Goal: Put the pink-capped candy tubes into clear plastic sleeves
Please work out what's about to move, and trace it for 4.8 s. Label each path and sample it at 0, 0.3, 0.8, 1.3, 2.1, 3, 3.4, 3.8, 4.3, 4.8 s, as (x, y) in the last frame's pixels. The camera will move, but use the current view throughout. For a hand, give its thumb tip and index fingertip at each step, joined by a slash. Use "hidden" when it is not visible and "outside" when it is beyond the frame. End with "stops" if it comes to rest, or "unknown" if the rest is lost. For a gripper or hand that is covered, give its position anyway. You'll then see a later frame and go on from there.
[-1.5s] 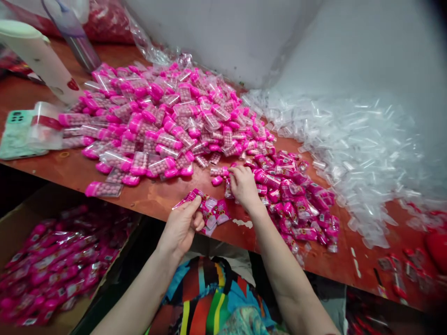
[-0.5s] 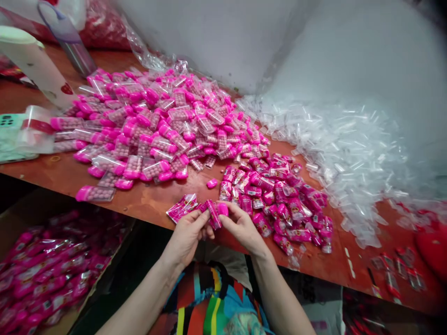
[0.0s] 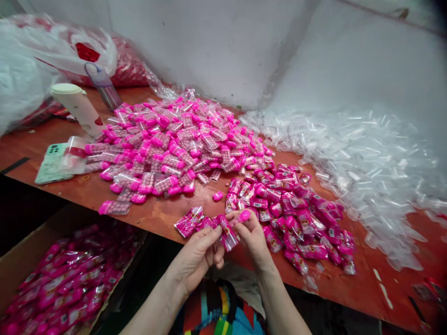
pink-capped candy tube: (243, 219) (237, 223) (238, 224) (239, 224) (234, 238) (234, 240) (234, 237) (233, 227) (274, 211) hidden
pink printed plastic sleeve: (227, 233) (216, 218) (218, 218) (220, 217) (226, 221) (226, 221) (230, 224) (231, 224) (274, 210) hidden
left hand: (223, 227)/(227, 234) (211, 213)/(209, 226) (217, 212)/(212, 219) (221, 212)/(219, 218) (232, 222)/(231, 232) (235, 229)/(233, 241) (233, 229)/(232, 242) (237, 232)/(234, 245) (240, 235)/(238, 229) (232, 237)/(235, 236)
right hand: (235, 223)/(237, 217) (236, 225)/(237, 225) (240, 224)/(237, 223) (242, 227)/(238, 223) (238, 236)/(235, 220) (236, 234)/(233, 221) (239, 237)/(234, 221) (239, 238)/(235, 225) (276, 218)/(273, 220) (228, 185)/(223, 185)

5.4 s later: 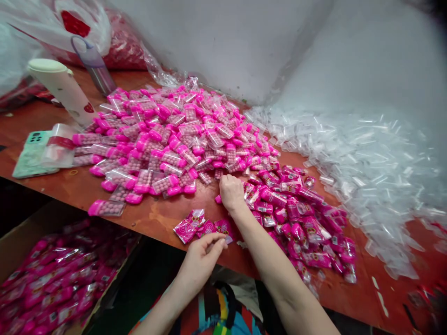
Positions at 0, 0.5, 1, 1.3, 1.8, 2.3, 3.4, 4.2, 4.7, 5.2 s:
clear tube of pink candies: (219, 174) (213, 199) (202, 215) (203, 214) (204, 219) (209, 222) (225, 235) (233, 237) (233, 241) (236, 249)
pink tube cap: (218, 199) (218, 199) (218, 199) (218, 199) (218, 199) (219, 200) (227, 217) (233, 222) (231, 226) (235, 232)
left hand: (227, 240)/(229, 237) (205, 219)/(205, 202) (211, 222)/(212, 216) (212, 222)/(212, 223) (217, 228)/(220, 225) (211, 230)/(218, 227) (226, 232)/(231, 235) (233, 234)/(238, 228) (236, 239)/(239, 231) (240, 239)/(243, 233)
right hand: (224, 181)/(222, 182) (222, 211)/(215, 204) (235, 181)/(232, 180) (229, 186)/(226, 183) (221, 221)/(211, 216) (225, 202)/(219, 196) (233, 218)/(223, 215) (239, 230)/(229, 214) (223, 248)/(227, 217) (226, 251)/(232, 221)

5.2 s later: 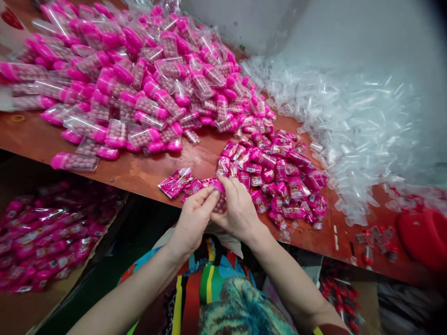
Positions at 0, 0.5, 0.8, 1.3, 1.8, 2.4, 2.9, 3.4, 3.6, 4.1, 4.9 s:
clear tube of pink candies: (219, 200) (217, 198) (219, 198) (218, 204) (213, 205) (243, 200) (241, 199) (240, 202) (242, 200) (238, 202) (239, 208)
pink tube cap: (219, 187) (220, 186) (220, 191) (219, 193) (215, 194) (247, 195) (243, 195) (243, 197) (244, 195) (238, 194) (236, 199)
pink printed plastic sleeve: hidden hidden hidden hidden (214, 186) (214, 186) (225, 189) stops
left hand: (223, 191)/(227, 187) (215, 188)/(224, 197) (225, 200)/(227, 203) (221, 199)/(224, 203) (220, 203)/(223, 197) (222, 197)/(224, 194) (222, 201)/(230, 196) (230, 196)/(228, 196) (229, 197)/(227, 199) (220, 191)/(214, 197) (222, 192)/(214, 199)
right hand: (210, 203)/(216, 175) (204, 212)/(215, 177) (210, 209)/(215, 183) (210, 217)/(217, 185) (220, 196)/(215, 192) (237, 194)/(237, 189) (231, 196)/(233, 189) (228, 203)/(232, 190) (228, 201)/(234, 188) (241, 199)/(233, 187) (232, 209)/(243, 197)

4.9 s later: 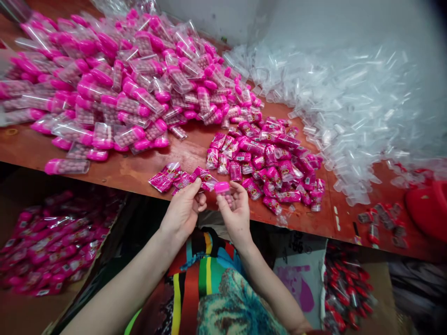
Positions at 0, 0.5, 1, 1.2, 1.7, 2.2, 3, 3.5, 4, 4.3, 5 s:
clear tube of pink candies: (226, 195) (221, 195) (220, 198) (217, 200) (213, 198) (212, 196) (214, 200) (214, 195) (211, 190) stops
pink tube cap: (222, 187) (218, 188) (215, 190) (214, 192) (212, 187) (210, 188) hidden hidden hidden hidden hidden
pink printed plastic sleeve: (205, 179) (203, 181) (206, 181) (204, 184) (204, 181) (206, 186) stops
left hand: (205, 180)/(200, 189) (208, 182)/(207, 193) (214, 187)/(212, 195) (215, 188)/(214, 199) (213, 186)/(213, 199) (211, 184)/(210, 195) (218, 192)/(213, 206) (218, 191)/(215, 208) (218, 192)/(212, 209) (221, 194)/(217, 205) (215, 188)/(209, 178)
right hand: (219, 197)/(230, 184) (216, 197)/(228, 187) (213, 201)/(222, 189) (212, 202)/(218, 191) (221, 196)/(218, 189) (214, 201)/(217, 186) (218, 193)/(219, 188) (220, 195)/(219, 187) (218, 202)/(216, 191) stops

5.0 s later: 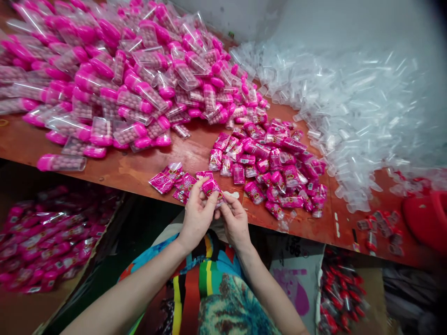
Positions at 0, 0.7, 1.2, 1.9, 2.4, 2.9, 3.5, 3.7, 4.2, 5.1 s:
pink printed plastic sleeve: hidden (202, 179) (204, 183) (185, 174) (169, 168) (147, 162) (179, 163) (189, 167) (197, 168) (207, 180)
pink-capped candy tube: hidden (157, 129) (157, 129) (157, 129) (157, 129) (159, 129) (212, 172) (210, 181) (214, 190) (214, 189)
left hand: (219, 192)/(212, 181) (197, 196)/(198, 185) (204, 188)/(202, 199) (195, 175)/(188, 191) (177, 167)/(177, 184) (145, 160)/(144, 174) (180, 163)/(175, 170) (191, 165)/(186, 174) (202, 172)/(199, 185) (209, 179)/(203, 200)
right hand: (222, 205)/(221, 196) (218, 183)/(218, 168) (210, 193)/(211, 177) (212, 183)/(219, 171) (184, 169)/(181, 162) (162, 123)/(166, 125) (214, 164)/(209, 167) (216, 174)/(213, 173) (217, 186)/(219, 174) (207, 192)/(212, 172)

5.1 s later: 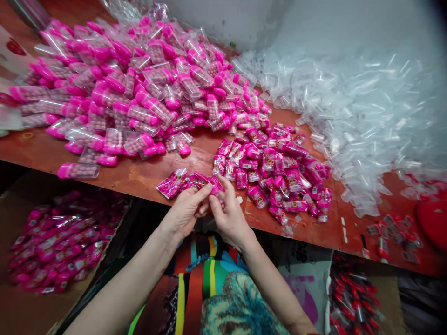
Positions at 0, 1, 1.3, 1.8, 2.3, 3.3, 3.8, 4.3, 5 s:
pink printed plastic sleeve: (212, 185) (206, 182) (209, 186) (251, 161) hidden hidden hidden hidden hidden
pink-capped candy tube: (218, 194) (212, 191) (213, 191) (252, 164) hidden hidden hidden hidden hidden
pink printed plastic sleeve: hidden hidden hidden (213, 186) (211, 186) (176, 174) (145, 170) (169, 174) (203, 184)
pink-capped candy tube: (182, 146) (182, 146) (182, 146) (182, 146) (182, 146) (182, 146) (182, 146) (204, 181) (224, 202)
left hand: (213, 185)/(207, 205) (212, 189)/(210, 207) (212, 189)/(210, 199) (208, 194)/(213, 196) (207, 194)/(210, 198) (185, 179)/(182, 193) (149, 174)/(148, 185) (171, 176)/(170, 185) (206, 184)/(202, 193)
right hand: (212, 197)/(216, 177) (215, 195)/(214, 184) (217, 197)/(217, 184) (257, 174)/(253, 163) (218, 191)/(218, 193) (193, 178)/(188, 170) (185, 149)/(174, 143) (199, 187)/(205, 185) (228, 199)/(223, 207)

